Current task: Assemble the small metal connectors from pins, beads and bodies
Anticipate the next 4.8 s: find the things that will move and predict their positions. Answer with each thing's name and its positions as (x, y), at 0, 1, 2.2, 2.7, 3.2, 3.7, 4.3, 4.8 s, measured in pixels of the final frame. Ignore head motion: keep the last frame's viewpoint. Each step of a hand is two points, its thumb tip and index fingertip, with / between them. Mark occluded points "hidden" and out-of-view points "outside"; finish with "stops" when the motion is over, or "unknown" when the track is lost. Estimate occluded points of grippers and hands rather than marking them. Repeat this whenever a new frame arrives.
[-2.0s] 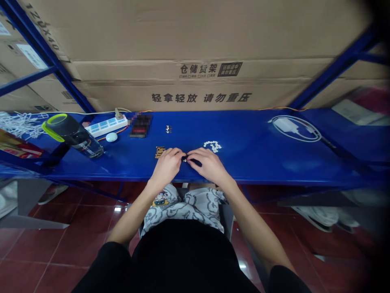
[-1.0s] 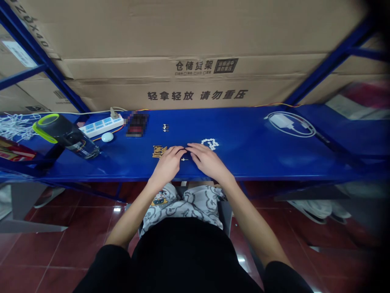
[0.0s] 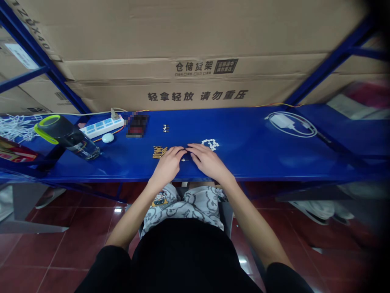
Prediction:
gold metal pin: hidden hidden (170, 152) (170, 152) (179, 154) (188, 153) stops
small white bead: hidden hidden hidden hidden (212, 149) (197, 152) (189, 154) (189, 154)
left hand: (175, 159)/(188, 152) (161, 157)/(161, 157) (168, 156)/(168, 156) (168, 157)/(168, 159) (175, 154)/(175, 156) (184, 154)/(184, 153) stops
right hand: (193, 154)/(184, 149) (193, 154)/(184, 149) (193, 154)/(184, 149) (217, 145)/(211, 144) (216, 151)/(211, 150) (199, 152)/(197, 154) (190, 155)/(189, 154) (190, 155)/(189, 154)

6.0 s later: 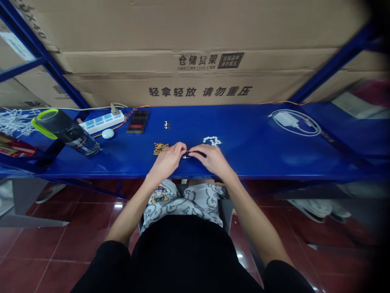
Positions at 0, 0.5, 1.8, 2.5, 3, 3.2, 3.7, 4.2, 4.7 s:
left hand: (185, 151)/(186, 151) (186, 152)/(185, 152) (187, 153)/(186, 153) (183, 150)/(184, 151) (179, 152)/(187, 152) stops
right hand: (190, 153)/(187, 154) (191, 153)/(190, 153) (191, 151)/(191, 153) (191, 152)/(188, 154) (191, 151)/(186, 151) (194, 151)/(185, 147) stops

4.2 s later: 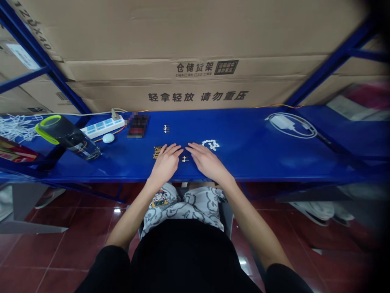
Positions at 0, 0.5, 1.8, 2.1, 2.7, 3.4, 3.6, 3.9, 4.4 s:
gold metal pin: hidden hidden (171, 151) (175, 151) (188, 148) stops
left hand: (176, 156)/(184, 150) (176, 155)/(184, 150) (168, 152)/(170, 150) (173, 152)/(175, 153) (185, 149)/(186, 150) stops
right hand: (194, 155)/(185, 148) (194, 155)/(185, 148) (205, 149)/(199, 150) (204, 149)/(198, 150) (194, 152)/(189, 149) (194, 151)/(192, 149) (193, 151)/(191, 149) (193, 153)/(191, 150) (194, 154)/(192, 152)

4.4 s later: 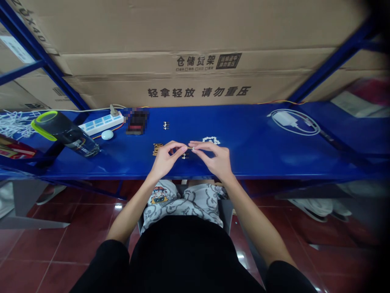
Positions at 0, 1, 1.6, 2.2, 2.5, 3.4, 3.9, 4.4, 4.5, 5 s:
small white bead: (192, 147) (192, 147) (191, 148) (189, 149) (189, 149) (188, 148) (187, 149) (184, 151) stops
left hand: (187, 148)/(188, 148) (187, 148)/(187, 147) (188, 149)/(188, 148) (189, 151)/(189, 150) (190, 151)/(189, 150) (187, 149)/(187, 149) (178, 151)/(185, 146) (175, 154)/(185, 149) stops

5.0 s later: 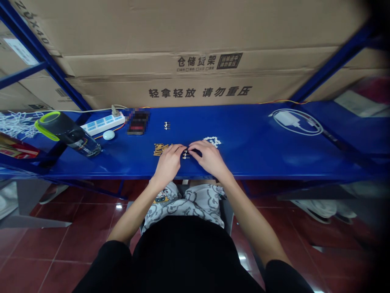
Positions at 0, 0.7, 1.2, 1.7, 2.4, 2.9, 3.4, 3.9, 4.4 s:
left hand: (175, 155)/(187, 147) (175, 155)/(186, 147) (176, 155)/(186, 146) (176, 155)/(187, 146) (176, 155)/(187, 144) (176, 155)/(187, 144) (176, 151)/(186, 143) (170, 147)/(171, 146) (176, 145)/(177, 145)
right hand: (191, 150)/(187, 151) (198, 151)/(190, 145) (198, 151)/(189, 145) (198, 151)/(189, 145) (203, 146)/(201, 138) (203, 146)/(201, 141) (203, 146)/(201, 143) (204, 146)/(201, 144) (200, 145)/(197, 147)

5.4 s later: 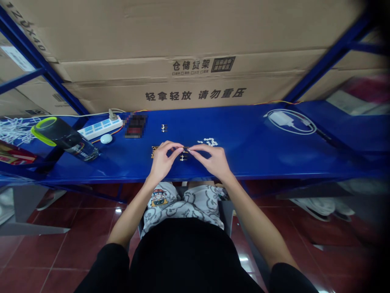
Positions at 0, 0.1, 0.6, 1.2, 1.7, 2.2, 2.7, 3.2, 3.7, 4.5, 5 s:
left hand: (183, 149)/(184, 148) (183, 149)/(184, 148) (185, 150)/(186, 150) (186, 151)/(188, 150) (188, 153)/(190, 152) (185, 149)/(186, 149) (187, 151)/(188, 150) (178, 149)/(184, 146) (174, 154)/(184, 150) stops

